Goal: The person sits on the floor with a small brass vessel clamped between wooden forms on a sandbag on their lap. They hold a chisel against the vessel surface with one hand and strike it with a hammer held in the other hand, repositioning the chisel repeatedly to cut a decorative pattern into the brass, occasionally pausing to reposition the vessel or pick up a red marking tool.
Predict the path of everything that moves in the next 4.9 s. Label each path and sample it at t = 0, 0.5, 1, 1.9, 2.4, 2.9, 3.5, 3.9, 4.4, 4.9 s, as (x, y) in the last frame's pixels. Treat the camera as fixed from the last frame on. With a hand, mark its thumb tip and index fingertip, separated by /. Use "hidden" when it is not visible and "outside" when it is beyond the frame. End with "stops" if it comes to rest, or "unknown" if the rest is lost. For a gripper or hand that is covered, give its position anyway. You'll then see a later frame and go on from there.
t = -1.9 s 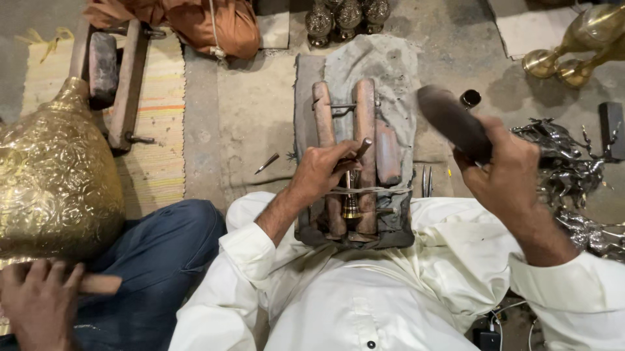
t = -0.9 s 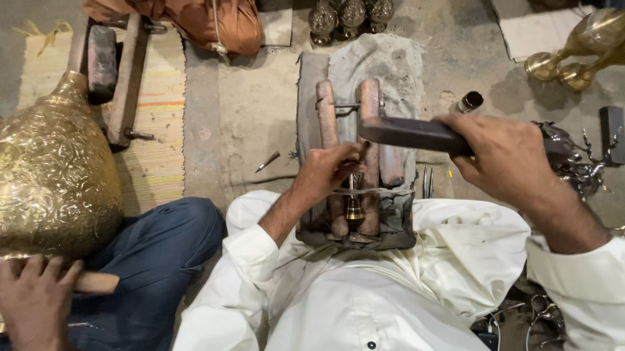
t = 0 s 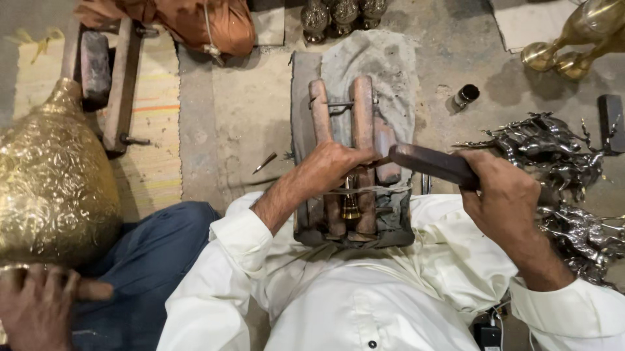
dark wooden striking stick: (467, 173) (466, 181) (452, 156) (450, 111) (410, 96) (433, 105) (486, 134) (478, 155) (469, 158) (463, 126)
small metal chisel: (375, 163) (368, 164) (355, 156) (342, 152) (326, 155) (339, 154) (362, 158) (368, 163) (357, 168) (339, 163)
left hand: (353, 168)/(377, 155) (349, 171)/(368, 159) (351, 167)/(354, 148) (346, 163)/(344, 151) (344, 162)/(332, 155) (349, 162)/(344, 151) (358, 169)/(361, 149) (354, 178)/(368, 155) (348, 175)/(360, 159) (345, 170)/(344, 157)
right hand: (464, 176)/(461, 152) (466, 194)/(464, 166) (451, 164)/(453, 138) (431, 116)/(410, 99) (398, 102)/(370, 83) (422, 114)/(403, 94) (471, 141)/(458, 113) (477, 163)/(471, 136) (471, 170)/(469, 141) (432, 128)/(415, 109)

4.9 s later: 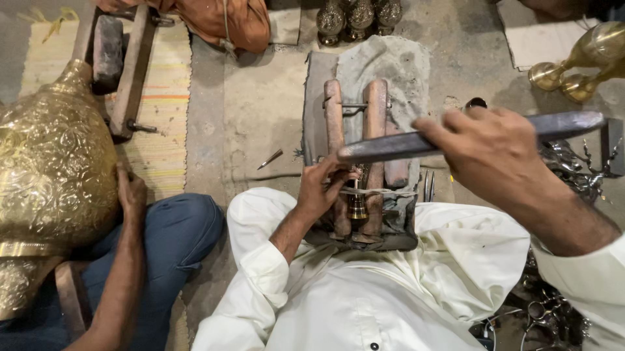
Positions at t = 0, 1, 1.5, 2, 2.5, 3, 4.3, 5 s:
dark wooden striking stick: (471, 137) (438, 90) (429, 90) (435, 116) (494, 129) (491, 161) (455, 120) (453, 120)
small metal chisel: (344, 166) (335, 159) (331, 159) (342, 161) (357, 161) (377, 163) (342, 168) (335, 171)
left hand: (350, 173)/(349, 160) (350, 169)/(343, 160) (350, 170)/(339, 164) (350, 172)/(345, 159) (358, 176)/(358, 158) (360, 180)/(374, 158) (352, 175)/(345, 166) (346, 174)/(343, 164)
right hand: (440, 138)/(425, 117) (403, 103)/(388, 86) (391, 104)/(384, 92) (423, 124)/(409, 107) (474, 136)/(454, 112) (483, 171)/(476, 144) (425, 128)/(405, 110) (434, 131)/(417, 117)

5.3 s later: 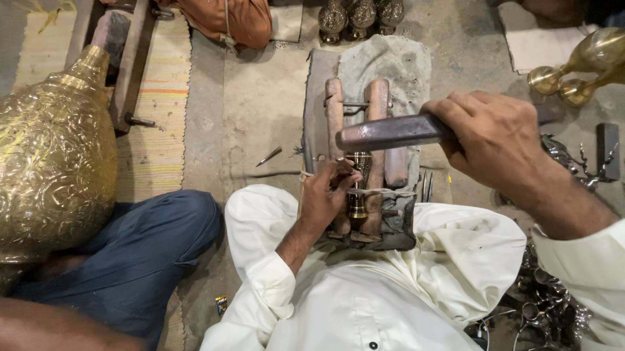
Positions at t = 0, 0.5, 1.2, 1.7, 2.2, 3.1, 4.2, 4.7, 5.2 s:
dark wooden striking stick: (444, 127) (494, 155) (473, 173) (472, 167) (446, 125) (477, 156) (475, 173) (466, 178) (427, 204)
small metal chisel: (347, 168) (370, 166) (379, 177) (347, 165) (340, 171) (362, 173) (382, 166) (385, 169) (334, 163)
left hand: (357, 176)/(349, 166) (362, 177)/(370, 158) (364, 187)/(380, 167) (357, 180)/(352, 163) (354, 180)/(344, 172) (365, 181)/(364, 164) (370, 178)/(380, 160) (372, 180)/(383, 164) (348, 172)/(344, 159)
right hand: (437, 128)/(432, 109) (482, 158)/(470, 136) (478, 187)/(484, 161) (464, 172)/(459, 147) (423, 126)/(413, 109) (461, 158)/(450, 138) (469, 183)/(469, 157) (462, 191)/(468, 166) (409, 207)/(407, 197)

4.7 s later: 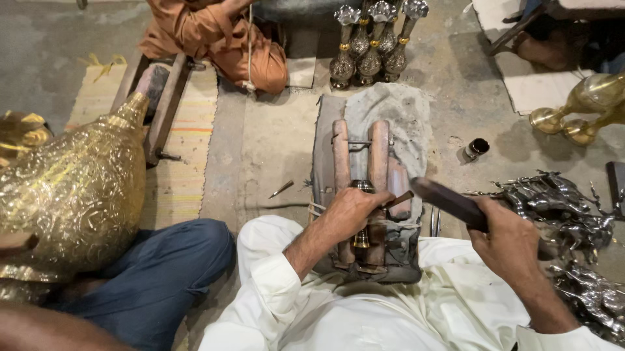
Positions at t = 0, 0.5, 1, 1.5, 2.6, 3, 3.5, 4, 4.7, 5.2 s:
dark wooden striking stick: (474, 214) (436, 239) (408, 247) (415, 242) (418, 256) (437, 245) (436, 254) (434, 267) (458, 238) (444, 246)
small metal chisel: (393, 203) (343, 197) (344, 200) (347, 194) (328, 227) (325, 225) (310, 194) (377, 191) (384, 200) (392, 211)
grey cord loop: (374, 222) (370, 222) (362, 218) (363, 215) (363, 239) (368, 239) (365, 238) (368, 234) stops
left hand: (380, 214)/(390, 198) (356, 205)/(352, 192) (341, 208)/(343, 202) (343, 206)/(345, 200) (326, 235)/(329, 232) (324, 234)/(328, 233) (318, 209)/(318, 198) (373, 210)/(376, 192) (372, 211)/(381, 196) (373, 212)/(386, 203)
right hand: (471, 226)/(475, 201) (418, 242)/(416, 232) (390, 240)/(392, 234) (397, 236)/(398, 231) (399, 254)/(402, 245) (419, 248)/(423, 240) (428, 253)/(421, 241) (421, 271)/(417, 254) (459, 259)/(469, 226) (440, 266)/(453, 248)

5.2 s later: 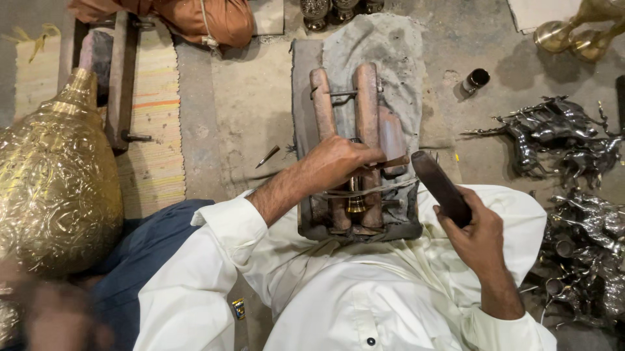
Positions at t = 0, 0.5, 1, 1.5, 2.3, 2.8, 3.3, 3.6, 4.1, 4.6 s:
dark wooden striking stick: (444, 191) (458, 186) (437, 193) (451, 197) (441, 184) (462, 155) (469, 142) (465, 157) (465, 172) (464, 188)
small metal chisel: (388, 164) (378, 162) (396, 167) (402, 173) (351, 141) (350, 165) (380, 152) (385, 154) (396, 164) (387, 169)
left hand: (368, 168)/(381, 156) (369, 165)/(382, 151) (375, 161)/(394, 156) (375, 175)/(395, 164) (362, 160)/(353, 146) (363, 168)/(358, 149) (365, 167)/(375, 148) (365, 169)/(378, 150) (372, 173)/(388, 159) (369, 173)/(386, 158)
right hand: (441, 212)/(454, 192) (460, 208)/(472, 177) (425, 214)/(435, 200) (447, 214)/(465, 193) (431, 211)/(438, 195) (451, 158)/(444, 127) (470, 159)/(477, 130) (475, 172)/(477, 140) (463, 192)/(479, 175) (453, 202)/(468, 190)

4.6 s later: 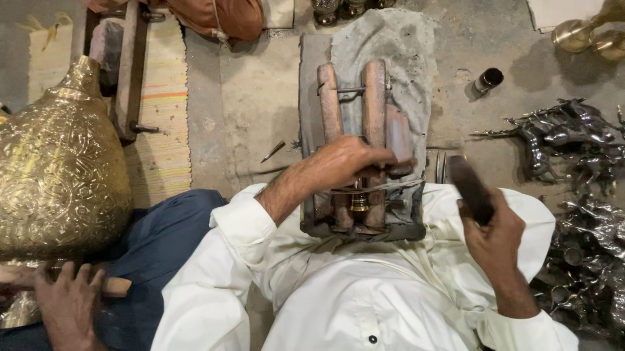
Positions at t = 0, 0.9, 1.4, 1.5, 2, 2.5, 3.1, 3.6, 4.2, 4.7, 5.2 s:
dark wooden striking stick: (472, 190) (374, 138) (445, 162) (464, 162) (482, 184) (453, 182) (500, 181) (459, 174) (482, 142) (488, 141) (480, 160)
small metal chisel: (394, 168) (321, 151) (377, 159) (377, 160) (386, 172) (399, 159) (396, 168) (347, 154) (360, 164) (377, 154) (393, 157)
left hand: (375, 171)/(393, 157) (334, 170)/(328, 155) (371, 172)/(377, 152) (371, 174)/(380, 153) (360, 177)/(380, 166) (380, 167)/(397, 152) (373, 168)/(392, 158) (360, 164)/(351, 151) (367, 168)/(362, 153) (360, 167)/(372, 147) (367, 168)/(386, 150)
right hand: (459, 204)/(476, 192) (357, 153)/(374, 130) (439, 191)/(449, 168) (453, 186)/(473, 166) (494, 205)/(490, 172) (450, 202)/(467, 183) (474, 194)/(490, 176) (453, 186)/(450, 155) (466, 135)/(453, 117) (488, 151)/(471, 121) (481, 171)/(483, 140)

